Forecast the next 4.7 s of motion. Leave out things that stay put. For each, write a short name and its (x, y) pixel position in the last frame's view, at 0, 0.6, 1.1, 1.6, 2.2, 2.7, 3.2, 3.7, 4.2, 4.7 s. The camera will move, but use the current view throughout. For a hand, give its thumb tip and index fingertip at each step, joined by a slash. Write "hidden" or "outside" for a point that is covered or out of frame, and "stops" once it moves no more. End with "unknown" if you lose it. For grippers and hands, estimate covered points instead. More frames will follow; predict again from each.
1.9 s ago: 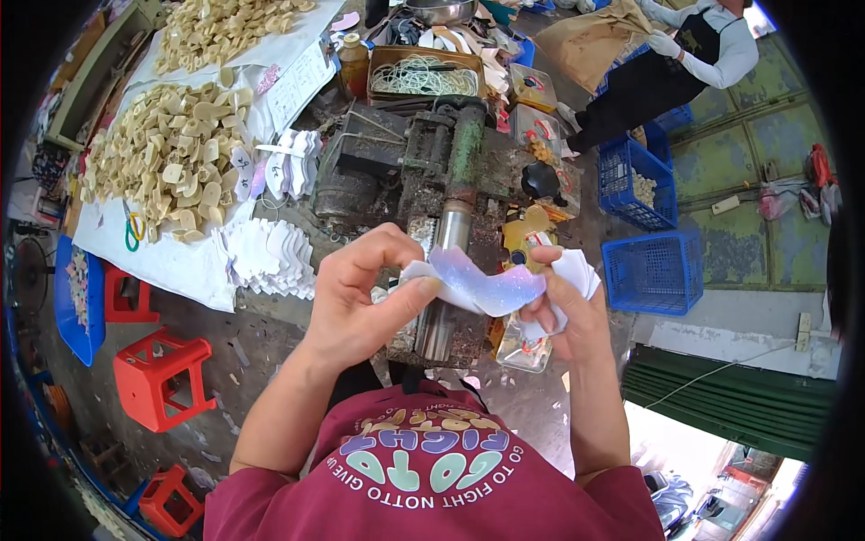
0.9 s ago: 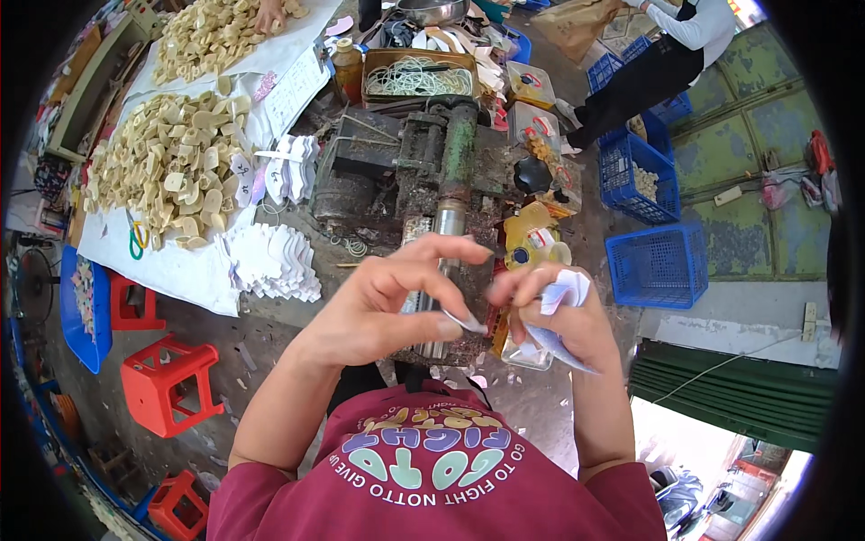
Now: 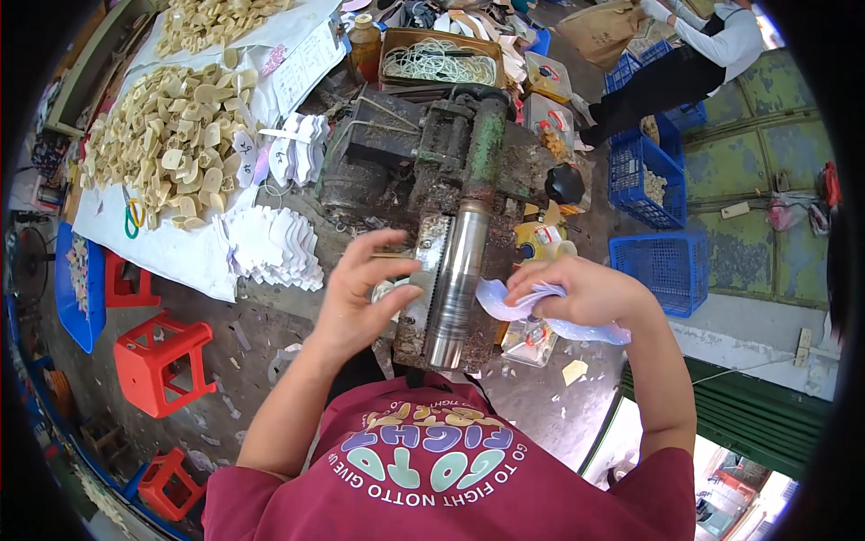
small stack of lilac and white fabric pieces: (561, 308) (565, 296) (486, 293) (570, 324) (572, 288) (492, 285) (494, 336) (562, 296) (543, 267) (520, 278)
curved lilac glitter fabric piece: (503, 303) (238, 246) hidden hidden hidden hidden hidden hidden hidden hidden
curved lilac glitter fabric piece: hidden hidden (461, 325) (512, 304) (285, 225) hidden hidden hidden hidden hidden
curved lilac glitter fabric piece: hidden hidden hidden hidden hidden hidden (478, 331) (504, 304) (408, 280) hidden
left hand: (416, 296)/(419, 263) (233, 229)/(230, 226) (440, 322)/(436, 311) (429, 300)/(426, 277) (270, 229)/(268, 227) (329, 276)/(325, 258) (467, 339)/(471, 341) (458, 315)/(458, 290) (365, 265)/(360, 263) (261, 257)/(255, 243)
right hand: (543, 314)/(516, 303) (549, 301)/(524, 251) (481, 292)/(455, 216) (551, 333)/(521, 310) (591, 244)/(536, 235) (446, 328)/(465, 224) (458, 407)/(420, 279) (519, 302)/(523, 257) (509, 274)/(522, 232) (469, 294)/(491, 226)

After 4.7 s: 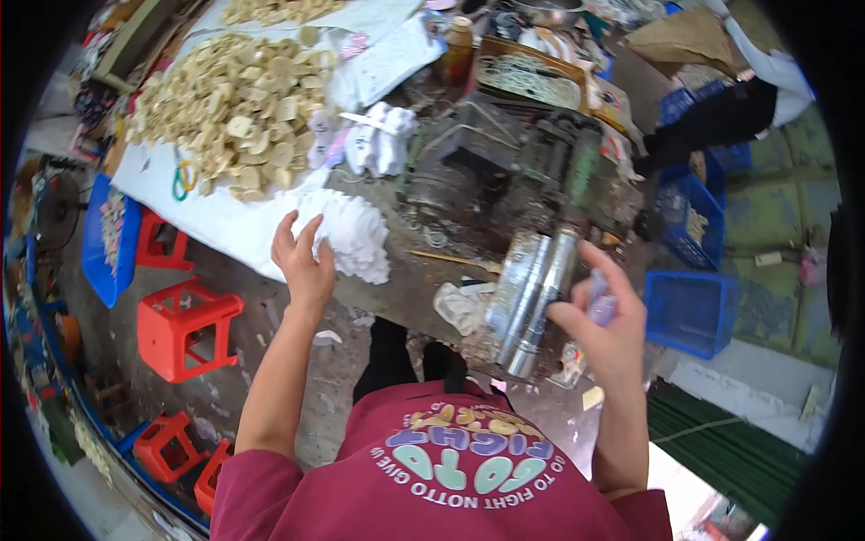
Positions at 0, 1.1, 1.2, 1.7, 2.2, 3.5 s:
small stack of lilac and white fabric pieces: (601, 303) (618, 333) (600, 322) (632, 310) (567, 314) (593, 310)
curved lilac glitter fabric piece: hidden (578, 324) (572, 319) (372, 224) hidden hidden
left hand: (330, 241)/(326, 226) (544, 313)/(542, 296) (510, 298)/(508, 275) (346, 226)/(342, 225) (426, 267)/(426, 254) (509, 296)/(512, 279)
right hand: (555, 312)/(581, 250) (583, 332)/(581, 327) (581, 320)/(580, 320) (598, 304)/(606, 274) (521, 336)/(557, 247) (573, 310)/(570, 311)

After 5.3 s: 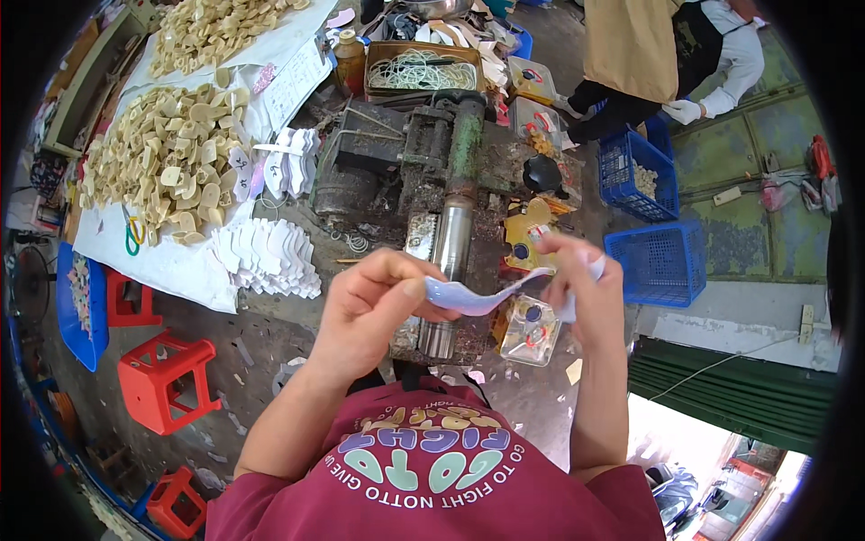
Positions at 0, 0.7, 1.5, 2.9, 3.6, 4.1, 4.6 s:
small stack of lilac and white fabric pieces: (581, 280) (516, 254) (451, 295) (538, 268) hidden hidden hidden
curved lilac glitter fabric piece: (482, 300) (414, 280) hidden hidden hidden hidden hidden
curved lilac glitter fabric piece: hidden hidden hidden hidden (457, 311) (454, 284) (218, 271)
left hand: (422, 282)/(433, 289) (404, 280)/(399, 270) (402, 299)/(405, 289) (207, 267)/(206, 262) (420, 302)/(423, 295) (416, 286)/(415, 269) (212, 264)/(212, 259)
right hand: (541, 268)/(528, 248) (488, 262)/(488, 246) (404, 330)/(418, 233) (499, 274)/(502, 237) (468, 305)/(467, 292) (485, 283)/(486, 277) (494, 270)/(493, 250)

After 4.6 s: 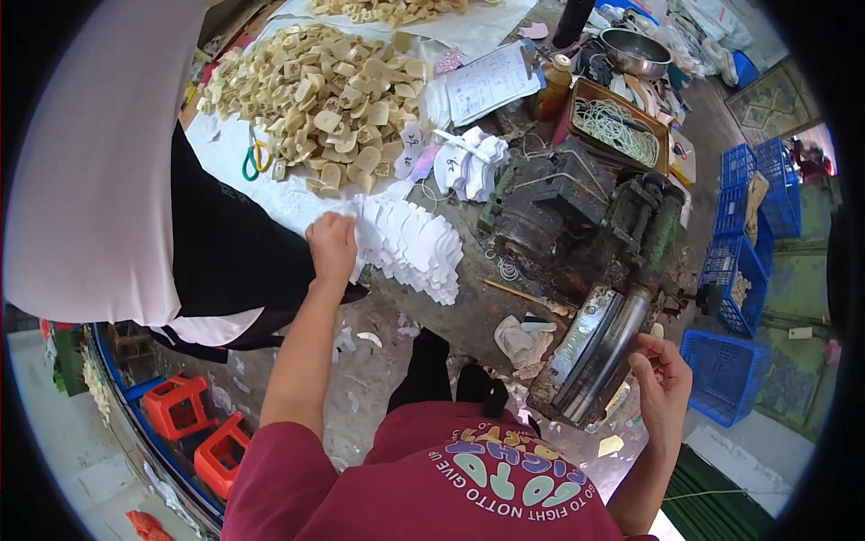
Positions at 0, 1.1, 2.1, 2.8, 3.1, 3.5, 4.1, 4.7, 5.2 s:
thick stack of white and pink fabric pieces: (474, 164) (478, 167) (467, 162) (454, 176) (438, 172) (520, 259) (565, 387) (548, 405) (556, 363)
left hand: (350, 227)/(352, 222) (467, 173)/(462, 167) (451, 162)/(452, 160) (413, 150)/(401, 143) (416, 162)/(452, 162) (517, 271)/(522, 203) (522, 394)/(563, 348) (543, 412)/(555, 314) (531, 317)/(575, 304)
right hand: (636, 358)/(641, 339) (469, 191)/(488, 180) (458, 167)/(484, 172) (443, 191)/(442, 196) (431, 194)/(436, 197) (532, 271)/(527, 264) (566, 398)/(554, 389) (562, 389)/(557, 386) (608, 494)/(600, 483)

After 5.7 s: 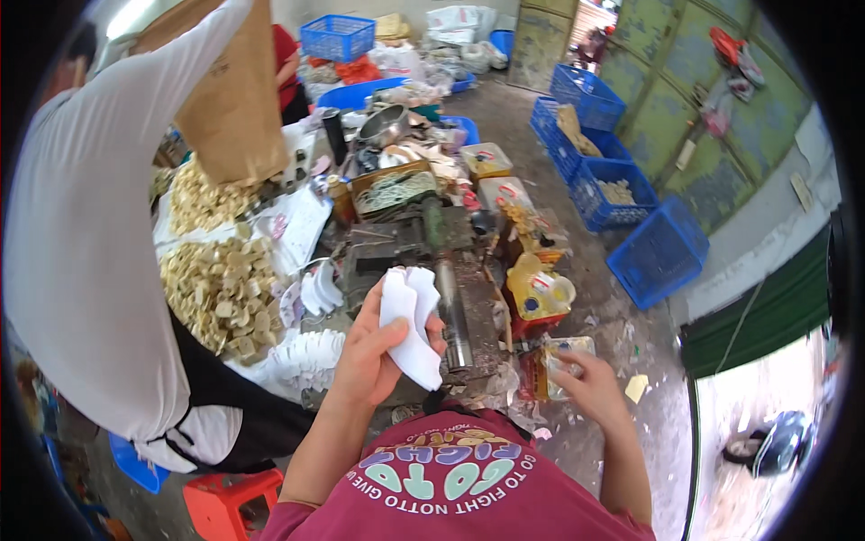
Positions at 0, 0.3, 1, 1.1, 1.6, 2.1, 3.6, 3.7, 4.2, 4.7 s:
thick stack of white and pink fabric pieces: (409, 325) (440, 337) (389, 327) (393, 318) (389, 316) (402, 331) (454, 286) (463, 291) (476, 287) (517, 291)
left hand: (407, 322)/(408, 274) (435, 347)/(403, 278) (397, 335)/(370, 287) (402, 339)/(369, 285) (393, 347)/(365, 283) (387, 318)/(383, 282) (407, 280)/(440, 256) (422, 284)/(451, 263) (454, 305)/(453, 296) (452, 308)/(453, 299)
right hand: (564, 380)/(567, 358) (450, 333)/(448, 299) (423, 343)/(411, 330) (411, 334)/(405, 326) (401, 327)/(404, 331) (412, 326)/(412, 326) (447, 350)/(452, 243) (433, 335)/(443, 244) (456, 323)/(449, 293) (517, 312)/(484, 293)

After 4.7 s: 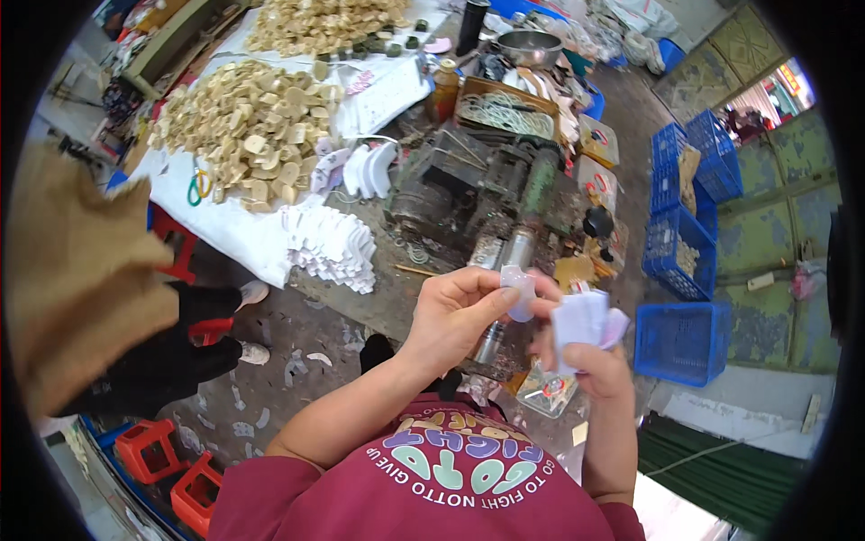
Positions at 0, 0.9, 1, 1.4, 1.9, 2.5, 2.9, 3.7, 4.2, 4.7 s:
thick stack of white and pink fabric pieces: (584, 325) (589, 288) (580, 286) (535, 284) (608, 297) (568, 306) (581, 302) (603, 309) (558, 313) (562, 309)
curved pink glitter fabric piece: (518, 291) (315, 215) (314, 227) hidden hidden hidden hidden hidden hidden hidden
curved pink glitter fabric piece: hidden hidden hidden hidden (506, 300) (513, 308) (310, 215) hidden hidden hidden
curved pink glitter fabric piece: hidden hidden hidden hidden hidden hidden hidden (499, 303) (513, 312) (302, 214)
left hand: (507, 296)/(514, 284) (339, 231)/(336, 229) (337, 251)/(337, 245) (480, 309)/(480, 298) (496, 292)/(498, 297) (470, 298)/(469, 282) (330, 236)/(329, 234) (491, 301)/(489, 303) (470, 302)/(472, 286) (317, 232)/(317, 230)
right hand: (572, 349)/(547, 297) (586, 305)/(556, 267) (574, 304)/(549, 262) (491, 329)/(498, 259) (574, 320)/(562, 277) (553, 327)/(541, 305) (588, 298)/(547, 272) (584, 320)/(568, 284) (541, 326)/(530, 312) (580, 288)/(532, 272)

